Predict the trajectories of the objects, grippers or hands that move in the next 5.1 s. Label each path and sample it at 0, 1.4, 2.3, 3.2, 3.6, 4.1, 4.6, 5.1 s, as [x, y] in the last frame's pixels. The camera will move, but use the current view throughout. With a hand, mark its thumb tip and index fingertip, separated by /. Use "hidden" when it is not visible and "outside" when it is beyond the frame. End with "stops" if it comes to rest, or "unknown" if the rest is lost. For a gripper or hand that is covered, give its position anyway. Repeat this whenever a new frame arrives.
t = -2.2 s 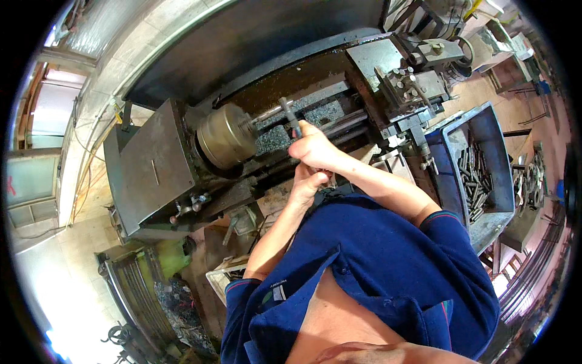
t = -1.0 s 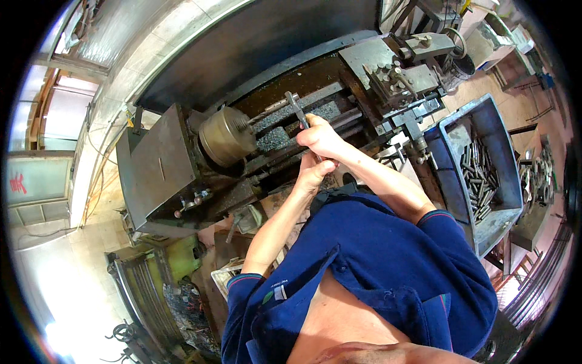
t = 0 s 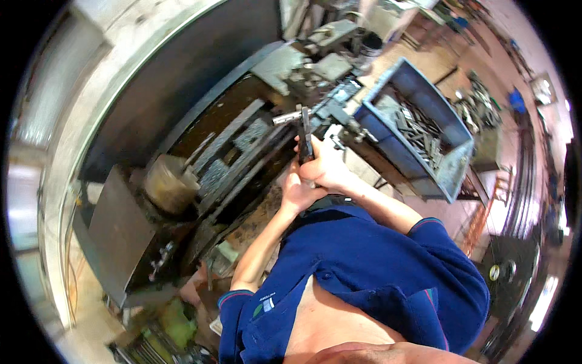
pliers with red and black handles: [306, 143] [368, 140] [296, 215] [310, 224] [309, 206] [290, 173] [262, 140] [251, 131]
short metal tube: hidden hidden [240, 299] [284, 231] [283, 200] [264, 156] [238, 130] [225, 122]
left hand: [324, 189]/[309, 165] [257, 295]/[261, 297] [248, 308]/[244, 301] [284, 244]/[281, 231] [256, 247]/[251, 237] [324, 223]/[306, 197] [306, 175]/[288, 154] [293, 162]/[280, 147]
right hand: [302, 166]/[299, 148] [388, 139]/[349, 125] [314, 225]/[294, 222] [326, 240]/[317, 231] [316, 224]/[313, 221] [289, 191]/[286, 184] [265, 158]/[256, 147] [253, 148]/[251, 140]

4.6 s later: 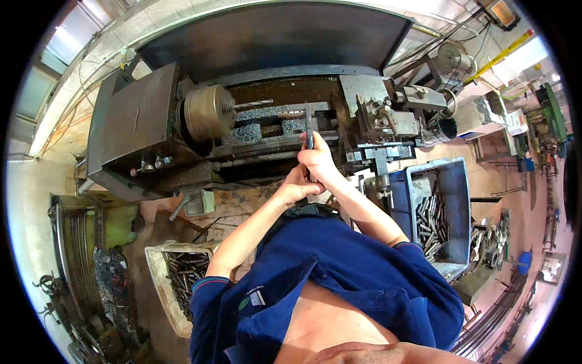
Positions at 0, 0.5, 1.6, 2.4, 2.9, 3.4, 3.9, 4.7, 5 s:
pliers with red and black handles: [309, 137] [307, 123] [286, 125] [281, 127] [272, 125] [270, 124] [273, 124] [362, 188] [394, 215]
short metal tube: [297, 114] [292, 100] [271, 105] [266, 106] [258, 106] [255, 103] [257, 103] [381, 174] hidden
left hand: [322, 191]/[320, 165] [321, 173]/[319, 153] [298, 178]/[301, 163] [297, 179]/[298, 164] [292, 176]/[292, 167] [291, 175]/[293, 162] [292, 175]/[294, 162] [330, 224]/[335, 190] [331, 227]/[331, 209]
right hand: [300, 153]/[301, 139] [298, 138]/[301, 130] [275, 141]/[281, 136] [274, 141]/[280, 135] [267, 141]/[272, 134] [265, 139]/[269, 133] [268, 138]/[272, 134] [347, 197]/[351, 184] [391, 219]/[389, 208]

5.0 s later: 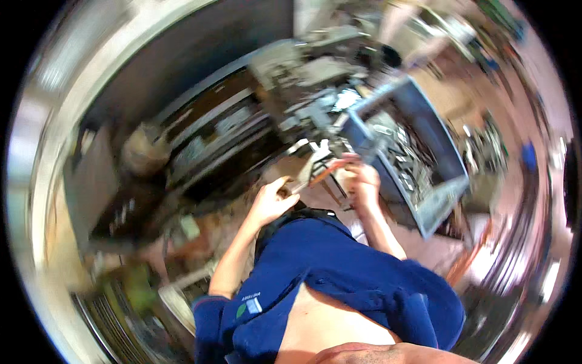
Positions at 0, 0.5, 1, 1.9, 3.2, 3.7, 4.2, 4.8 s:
pliers with red and black handles: [355, 159] [383, 141] [294, 173] [273, 195] [247, 217] [251, 171] [235, 124] [211, 130]
short metal tube: hidden hidden hidden [197, 290] [222, 210] [231, 153] [215, 109] [191, 118]
left hand: [296, 198]/[291, 182] [251, 223]/[241, 216] [212, 279]/[213, 279] [198, 295]/[202, 291] [212, 222]/[215, 215] [256, 222]/[252, 199] [266, 167]/[257, 144] [239, 164]/[239, 149]
right hand: [352, 164]/[346, 155] [389, 147]/[372, 133] [296, 175]/[277, 162] [274, 194]/[263, 191] [255, 239]/[253, 225] [251, 191]/[246, 182] [232, 142]/[231, 130] [210, 146]/[212, 138]

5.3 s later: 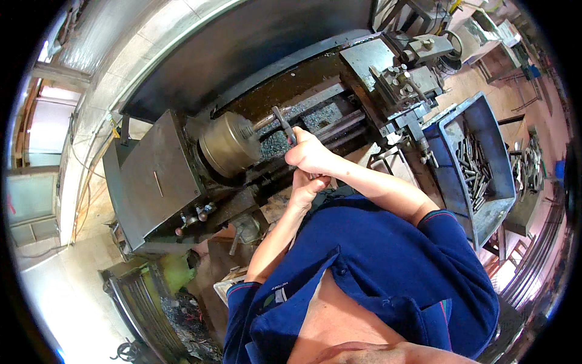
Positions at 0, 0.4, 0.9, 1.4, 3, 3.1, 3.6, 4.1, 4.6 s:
pliers with red and black handles: [291, 136] [292, 136] [304, 129] [295, 132] [293, 132] [291, 134] [341, 130] [400, 157] [457, 176]
short metal tube: [267, 119] [269, 120] [282, 113] [273, 115] [272, 115] [272, 116] [331, 101] [419, 140] hidden
left hand: [329, 179]/[323, 161] [332, 181]/[324, 159] [336, 176]/[330, 159] [328, 173]/[326, 165] [331, 171]/[327, 163] [328, 173]/[323, 164] [356, 178]/[341, 154] [384, 197]/[369, 162] [391, 214]/[382, 195]
right hand: [293, 154]/[294, 143] [295, 152]/[297, 143] [300, 149]/[304, 142] [294, 150]/[297, 143] [295, 146]/[297, 141] [291, 148]/[293, 143] [336, 145]/[334, 134] [395, 169]/[388, 148] [460, 168]/[449, 159]

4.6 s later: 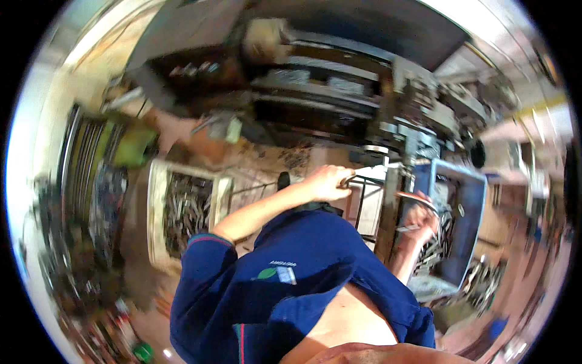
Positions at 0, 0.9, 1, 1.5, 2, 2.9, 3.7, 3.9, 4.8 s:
pliers with red and black handles: [426, 209] [349, 166] [344, 166] [318, 169] [279, 175] [302, 157] [344, 90] [346, 83] [327, 77]
short metal tube: hidden hidden hidden [177, 188] [252, 150] [291, 135] [339, 66] [339, 60] [320, 55]
left hand: [347, 194]/[349, 174] [200, 192]/[198, 195] [202, 191]/[198, 192] [169, 191]/[171, 191] [236, 156]/[238, 151] [254, 152]/[258, 143] [340, 137]/[344, 119] [345, 128]/[348, 115] [326, 123]/[330, 112]
right hand: [432, 203]/[426, 190] [358, 167]/[340, 151] [352, 166]/[336, 152] [323, 171]/[311, 163] [282, 200]/[275, 189] [291, 175]/[294, 168] [331, 100]/[336, 92] [333, 93]/[338, 87] [312, 85]/[317, 84]

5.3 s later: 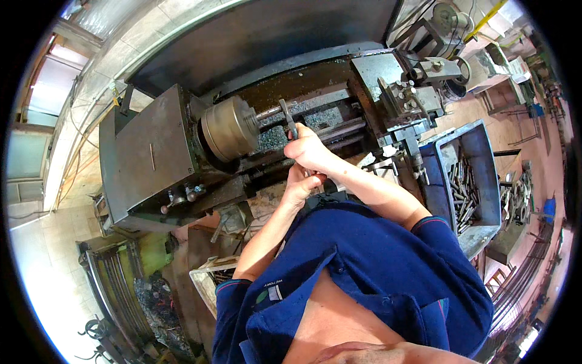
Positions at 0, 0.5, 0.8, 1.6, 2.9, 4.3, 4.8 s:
pliers with red and black handles: [293, 129] [306, 125] [291, 126] [293, 128] [427, 196] [361, 221] [359, 220]
short metal tube: [273, 111] [286, 107] [272, 109] [274, 108] hidden hidden hidden
left hand: [325, 179]/[321, 159] [332, 173]/[329, 161] [322, 173]/[318, 163] [325, 174]/[321, 160] [348, 207]/[341, 192] [240, 251]/[238, 251] [245, 256]/[238, 254]
right hand: [291, 146]/[294, 139] [300, 143]/[303, 136] [289, 143]/[293, 139] [290, 143]/[294, 138] [439, 195]/[431, 187] [366, 222]/[347, 217] [364, 220]/[348, 216]

